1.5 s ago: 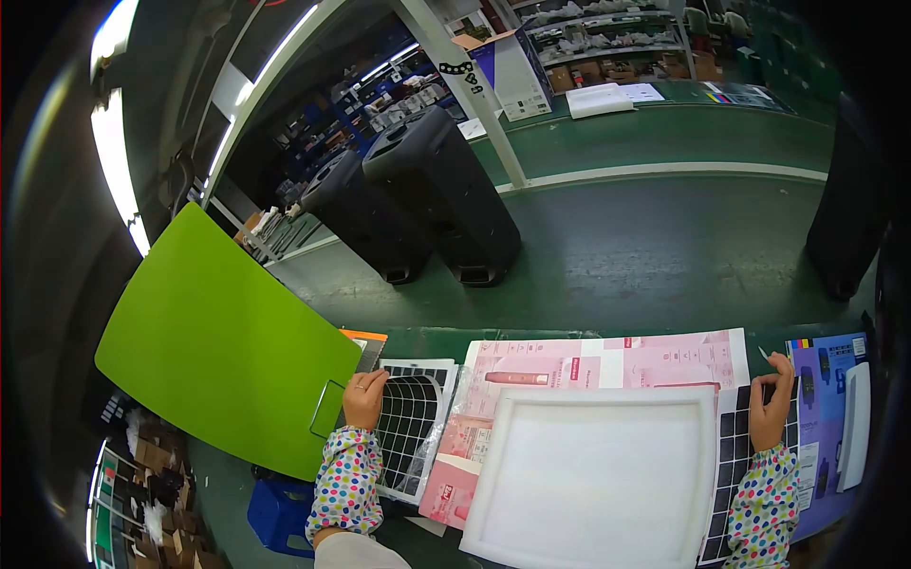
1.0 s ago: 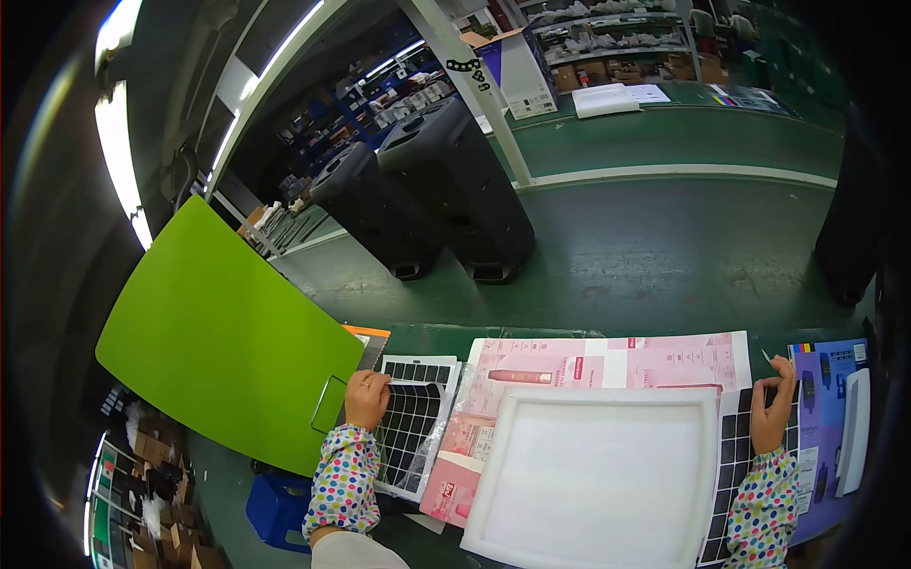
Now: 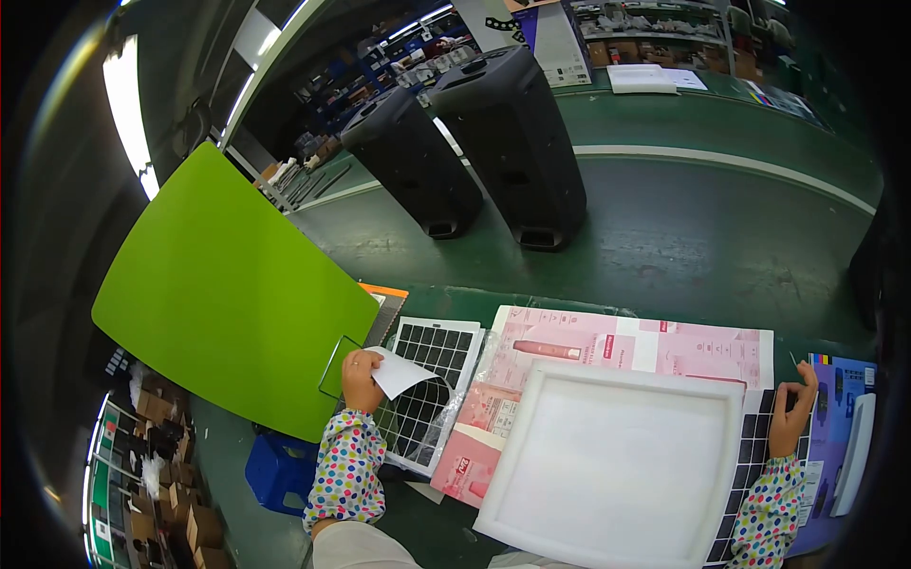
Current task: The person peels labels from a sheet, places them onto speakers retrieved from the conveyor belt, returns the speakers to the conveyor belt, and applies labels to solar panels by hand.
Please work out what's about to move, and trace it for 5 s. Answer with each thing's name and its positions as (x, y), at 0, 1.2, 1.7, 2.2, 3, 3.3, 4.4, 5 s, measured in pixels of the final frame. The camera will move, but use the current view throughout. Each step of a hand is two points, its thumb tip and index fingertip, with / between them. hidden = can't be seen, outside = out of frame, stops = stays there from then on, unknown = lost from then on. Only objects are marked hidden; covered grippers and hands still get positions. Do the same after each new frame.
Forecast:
black speaker: (515, 147) (515, 147) (515, 147) (515, 147) (515, 147) (624, 129) (643, 402) (657, 412)
small black label: (793, 358) hidden hidden hidden (802, 368) (805, 368) (825, 423) (671, 340)
black label sheet in plastic wrap: (423, 391) (405, 388) stops
left hand: (382, 370)/(377, 364) (450, 364)/(466, 346) unknown

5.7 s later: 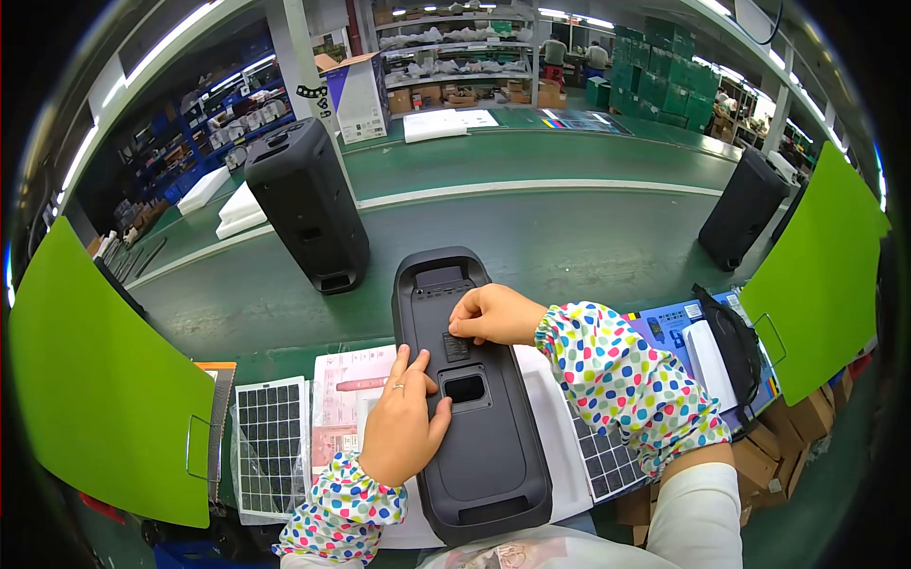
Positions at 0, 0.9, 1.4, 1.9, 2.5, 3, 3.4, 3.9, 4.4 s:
black speaker: (467, 395) (466, 394) (465, 395) (465, 396) (477, 376) (467, 358) (472, 353) (466, 393) (465, 390)
left hand: (443, 403)/(431, 374) (443, 403)/(428, 366) (442, 403)/(428, 382) (442, 403)/(428, 362) (450, 393)/(446, 354) (462, 395)/(453, 355) (472, 393)/(462, 346) (468, 399)/(459, 351) (441, 285)/(427, 237)
right hand: (452, 330)/(465, 336) (450, 330)/(465, 336) (450, 330)/(465, 337) (451, 331)/(466, 336) (460, 325)/(466, 322) (440, 334)/(433, 310) (462, 332)/(444, 313) (485, 325)/(458, 308) (514, 449)/(531, 405)

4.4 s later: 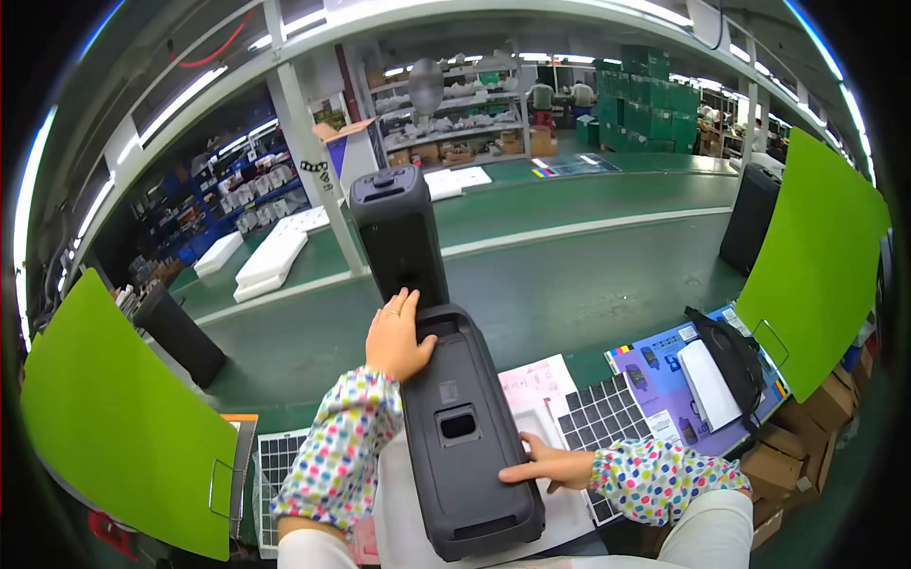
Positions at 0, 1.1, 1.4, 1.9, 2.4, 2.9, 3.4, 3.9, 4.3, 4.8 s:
black speaker: (461, 430) (558, 231) (580, 234) stops
black speaker: (399, 239) (399, 239) (399, 239) (428, 248) (403, 335) (459, 432) (480, 434) (493, 432) stops
small black label: hidden hidden hidden hidden (586, 393) (586, 394) (496, 372) (466, 387) stops
left hand: (433, 339)/(418, 299) (525, 216)/(529, 190) (489, 207)/(490, 173) (425, 218)/(430, 197) (414, 191)/(398, 182) (460, 322)/(443, 314) (480, 443)/(461, 415) (489, 456)/(468, 430) stops
right hand: (499, 473)/(524, 440) (564, 365)/(566, 354) (578, 398)/(577, 389) (584, 402)/(586, 398) (588, 397)/(590, 391) (586, 394)/(589, 390) (502, 362)/(499, 363) (456, 374)/(466, 375) stops

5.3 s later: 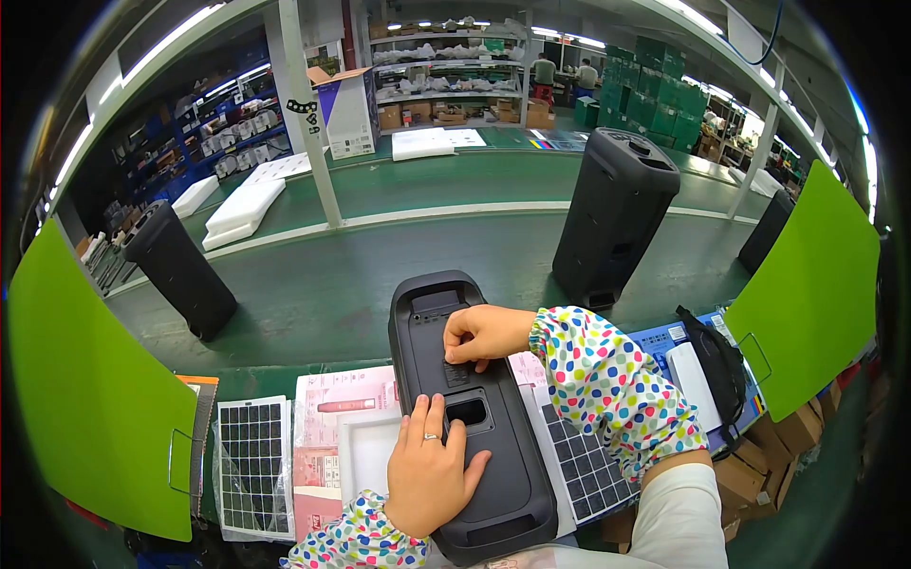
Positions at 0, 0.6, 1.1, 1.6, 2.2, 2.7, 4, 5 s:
black speaker: (467, 415) (467, 416) (467, 416) (469, 416) (469, 416) (464, 415) (462, 402) (477, 224)
small black label: (457, 374) (457, 374) (458, 374) hidden hidden hidden hidden (465, 268)
right hand: (448, 359)/(458, 357) (448, 360)/(459, 357) (448, 361)/(459, 358) (455, 365)/(456, 353) (459, 367)/(445, 336) (462, 382)/(449, 335) (511, 413)/(495, 409) (497, 323)/(529, 240)

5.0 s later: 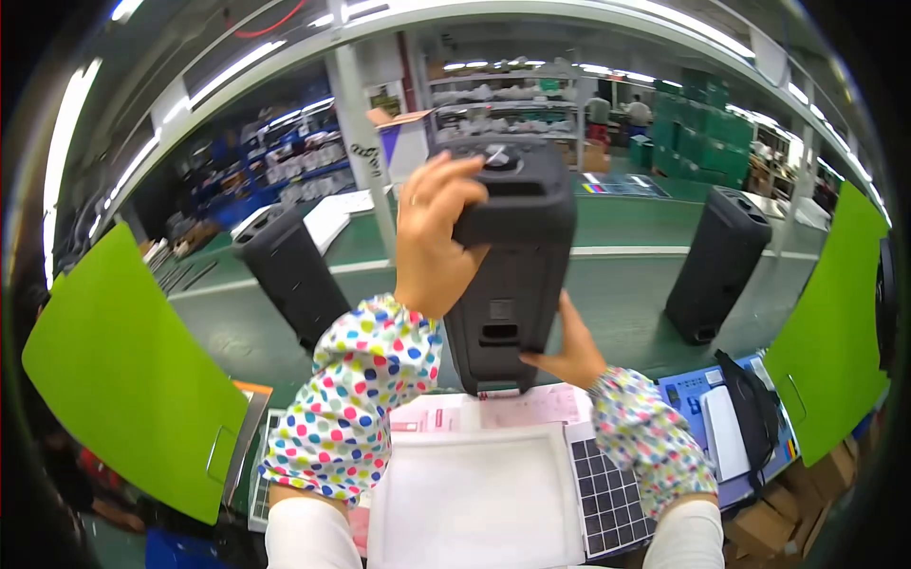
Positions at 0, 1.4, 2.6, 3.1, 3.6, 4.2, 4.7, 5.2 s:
left hand: (480, 232)/(479, 203) (535, 469)/(545, 450) (535, 467)/(535, 463) (538, 468)/(537, 468) unknown
right hand: (526, 359)/(559, 284) (601, 426)/(604, 416) (618, 421)/(615, 411) (599, 426)/(616, 409) unknown

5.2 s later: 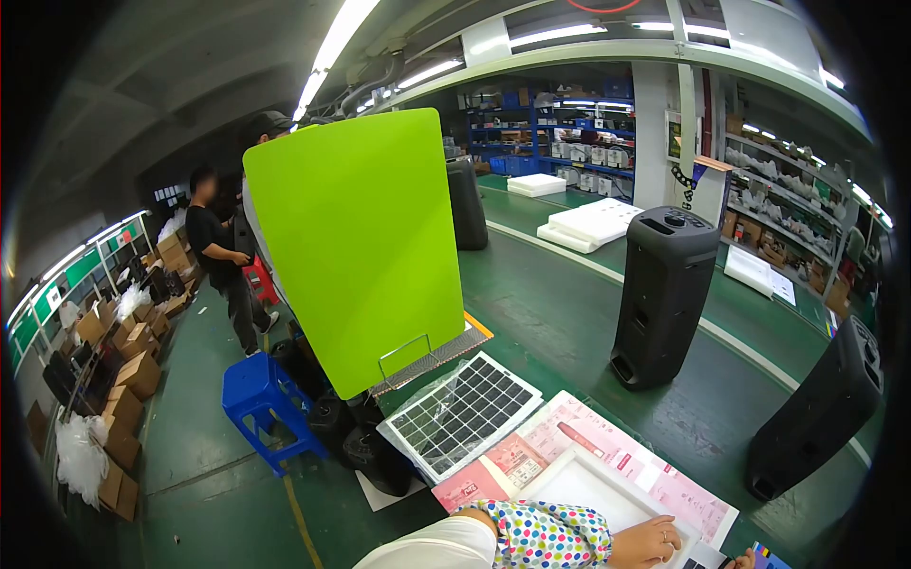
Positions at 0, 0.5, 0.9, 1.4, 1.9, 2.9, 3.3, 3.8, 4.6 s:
black speaker: (663, 297) (663, 297) (663, 297) (663, 297) (720, 326) (643, 503) (649, 513) (659, 512) hidden
small black label: hidden (732, 566) outside (732, 568) (734, 568) outside outside (697, 468) (681, 471)
left hand: (657, 561)/(658, 560) (649, 560)/(653, 562) (652, 560)/(653, 560) (659, 560)/(662, 559) (694, 272)/(711, 242) (726, 383)/(726, 367) (723, 414)/(732, 391) (646, 546)/(662, 509) unknown
right hand: (733, 560)/(737, 559) (731, 564)/(734, 562) (730, 565)/(734, 563) (730, 565)/(734, 562) (731, 566)/(736, 564) outside outside (710, 458)/(704, 463) (686, 456)/(691, 468)

